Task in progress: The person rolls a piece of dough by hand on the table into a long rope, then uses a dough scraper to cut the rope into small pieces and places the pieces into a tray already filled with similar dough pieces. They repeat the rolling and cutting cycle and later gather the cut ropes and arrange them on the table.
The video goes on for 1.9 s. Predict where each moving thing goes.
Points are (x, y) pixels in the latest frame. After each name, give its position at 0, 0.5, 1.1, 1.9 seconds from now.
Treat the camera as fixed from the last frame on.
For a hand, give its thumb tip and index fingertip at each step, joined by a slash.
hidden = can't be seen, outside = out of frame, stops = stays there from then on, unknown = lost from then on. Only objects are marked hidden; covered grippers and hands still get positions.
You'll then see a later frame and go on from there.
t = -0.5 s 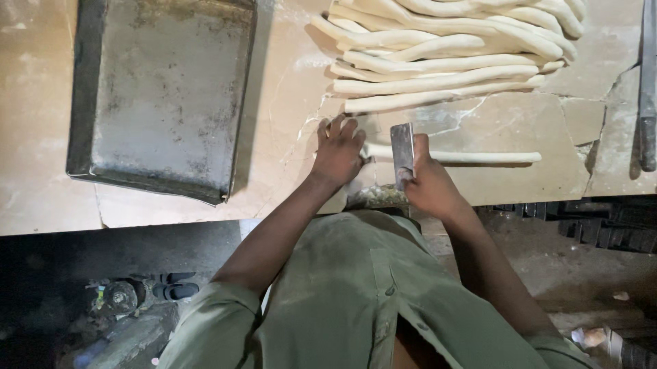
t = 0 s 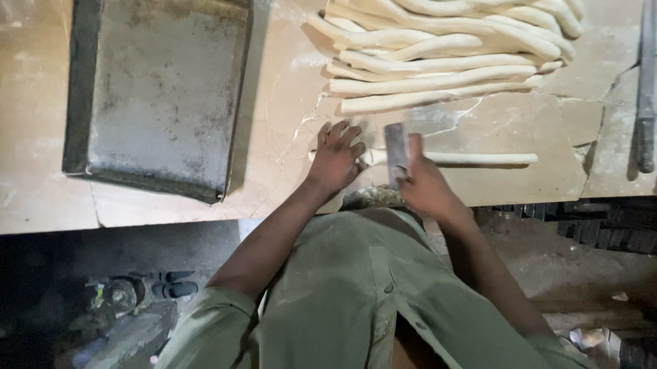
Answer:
metal dough scraper: (397, 154) (416, 154) (462, 158) (493, 162)
long dough rope: (429, 158) (424, 157) (420, 158) (407, 157)
left hand: (364, 167)/(362, 152) (391, 168)/(391, 145) (423, 170)/(423, 144) (469, 172)/(469, 154)
right hand: (392, 171)/(402, 141) (419, 176)/(430, 145) (456, 182)/(472, 150) (495, 179)/(506, 154)

